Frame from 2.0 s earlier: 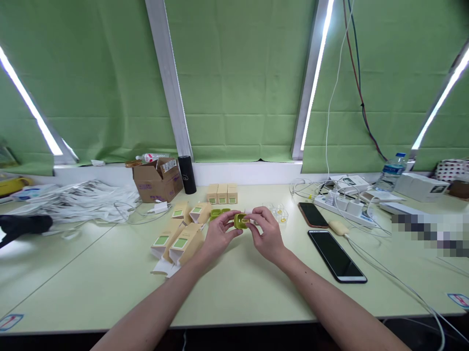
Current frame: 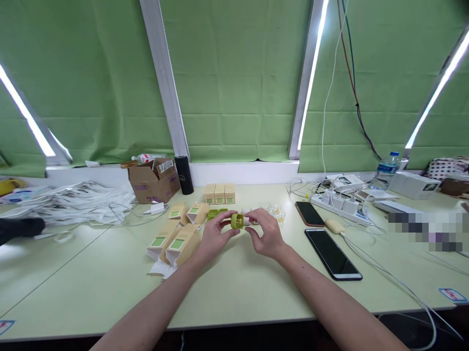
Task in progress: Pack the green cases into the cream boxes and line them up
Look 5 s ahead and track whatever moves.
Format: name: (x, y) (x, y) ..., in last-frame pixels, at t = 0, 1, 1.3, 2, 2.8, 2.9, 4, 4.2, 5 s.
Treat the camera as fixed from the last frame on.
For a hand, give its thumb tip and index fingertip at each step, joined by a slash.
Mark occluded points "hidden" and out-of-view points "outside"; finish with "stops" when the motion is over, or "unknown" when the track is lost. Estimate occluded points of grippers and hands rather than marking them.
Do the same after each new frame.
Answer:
left hand: (239, 230)/(237, 214) (237, 222)/(236, 225) (237, 221)/(235, 226) (235, 220)/(233, 225) (230, 220)/(230, 212) (234, 224)/(233, 210) (236, 227)/(237, 215) stops
right hand: (248, 227)/(243, 218) (245, 229)/(242, 216) (245, 229)/(242, 216) (245, 228)/(242, 216) (248, 224)/(245, 211) (248, 226)/(243, 211) (245, 228)/(237, 223) stops

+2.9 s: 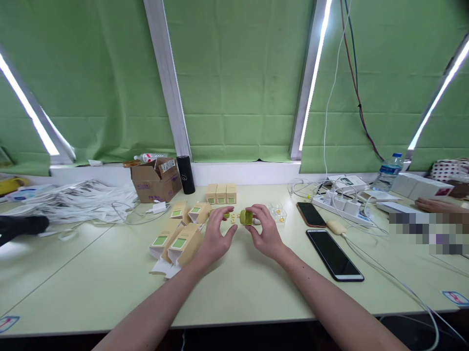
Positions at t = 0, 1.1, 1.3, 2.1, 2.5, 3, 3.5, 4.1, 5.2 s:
green square case: (246, 217) (240, 221) (240, 221) (240, 221) (240, 220) (241, 218) (239, 223) (244, 221) (232, 212)
left hand: (235, 224)/(234, 210) (237, 227)/(238, 215) (237, 227)/(238, 215) (237, 226)/(238, 215) (238, 226)/(238, 215) (237, 223)/(235, 214) (234, 218)/(232, 230) (238, 230)/(238, 209) (228, 214)/(231, 207)
right hand: (250, 226)/(245, 211) (247, 228)/(239, 223) (247, 227)/(238, 223) (248, 227)/(238, 224) (248, 228)/(238, 220) (248, 230)/(245, 211) (245, 229)/(240, 215) (246, 224)/(243, 216) (262, 222)/(257, 217)

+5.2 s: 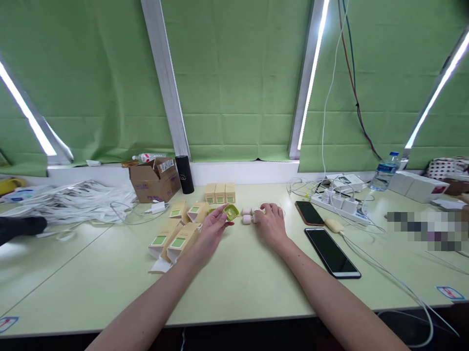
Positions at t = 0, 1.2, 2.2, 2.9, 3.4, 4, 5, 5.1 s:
green square case: (231, 212) (230, 212) (234, 216) stops
white rounded insert: (258, 215) (247, 217) (245, 216) (243, 219) (243, 219) (242, 220) stops
left hand: (227, 213)/(229, 206) (228, 213)/(230, 205) (234, 214)/(233, 210) (238, 219)/(235, 214) (244, 226)/(237, 214) (238, 227)/(237, 207) (240, 221)/(242, 211) (240, 221)/(242, 211)
right hand: (261, 221)/(256, 216) (248, 222)/(249, 212) (243, 217)/(243, 211) (241, 219)/(239, 213) (242, 217)/(240, 214) (240, 219)/(243, 218) (243, 226)/(236, 216) (244, 226)/(235, 216)

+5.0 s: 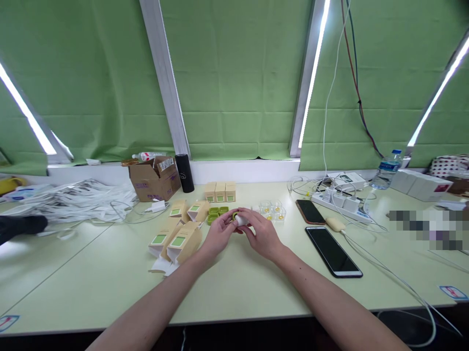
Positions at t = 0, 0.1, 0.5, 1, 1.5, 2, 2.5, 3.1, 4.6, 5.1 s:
left hand: (241, 220)/(242, 210) (241, 220)/(242, 210) (240, 220)/(240, 210) (240, 220)/(238, 210) (244, 224)/(239, 208) (242, 221)/(239, 211) (241, 220)/(239, 211) (240, 217)/(240, 211) (239, 220)/(234, 212) (231, 211)/(234, 216)
right hand: (244, 225)/(236, 215) (244, 224)/(236, 215) (243, 224)/(235, 215) (244, 225)/(235, 213) (244, 225)/(235, 211) (243, 225)/(235, 210) (242, 224)/(235, 210) (242, 226)/(241, 207) (246, 216)/(243, 216) (266, 208)/(262, 206)

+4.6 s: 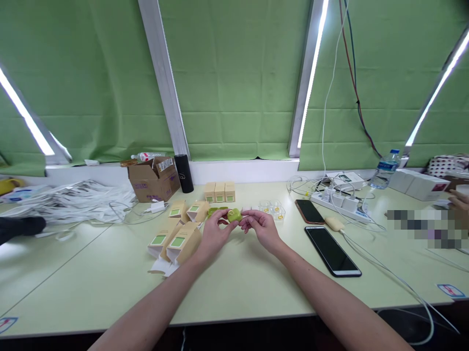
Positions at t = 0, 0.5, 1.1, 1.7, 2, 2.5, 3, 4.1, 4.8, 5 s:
green square case: (234, 215) (230, 211) (226, 209) (224, 208) (223, 206) (221, 206) (220, 205) (227, 208) (233, 212) (234, 213)
white rounded insert: hidden (233, 216) (229, 213) (228, 212) (227, 210) (225, 210) (224, 210) (230, 214) (234, 219) (235, 220)
clear cover with yellow piece: (278, 214) (275, 216) (271, 217) (237, 235) (236, 234) (237, 223) (235, 228) (236, 224) stops
left hand: (238, 220)/(233, 213) (231, 211)/(233, 217) (225, 209)/(229, 215) (224, 208)/(227, 214) (222, 208)/(227, 212) (219, 206)/(224, 210) (219, 207)/(221, 210) (225, 209)/(227, 213) (230, 213)/(229, 216) (231, 213)/(230, 215)
right hand: (246, 216)/(242, 216) (265, 208)/(262, 206) (279, 214)/(277, 212) (243, 242)/(236, 229) (239, 240)/(238, 225) (243, 220)/(237, 215) (244, 236)/(233, 218) (242, 225)/(242, 215) stops

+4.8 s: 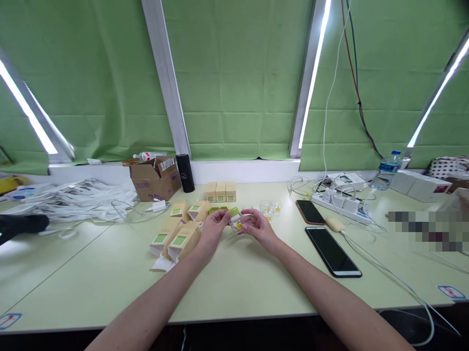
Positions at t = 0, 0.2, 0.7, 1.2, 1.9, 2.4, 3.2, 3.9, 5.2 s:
green square case: (234, 212) (235, 213) (236, 214) (237, 216) (240, 211) (239, 213) (245, 211) (238, 215) (238, 231)
clear cover with yellow piece: (237, 223) (237, 223) (238, 223) (237, 223) (241, 216) (240, 216) (242, 217) (242, 220) (238, 239)
left hand: (231, 212)/(230, 215) (232, 213)/(231, 215) (234, 215)/(232, 214) (236, 217)/(234, 215) (240, 220)/(233, 208) (240, 220)/(235, 210) (234, 216)/(235, 209) (242, 221)/(237, 213) (238, 241)/(241, 225)
right hand: (242, 226)/(243, 215) (242, 226)/(243, 215) (243, 225)/(243, 214) (242, 225)/(243, 214) (245, 219)/(246, 206) (244, 219)/(243, 208) (249, 217)/(245, 211) (241, 230)/(241, 207) (255, 215)/(255, 206)

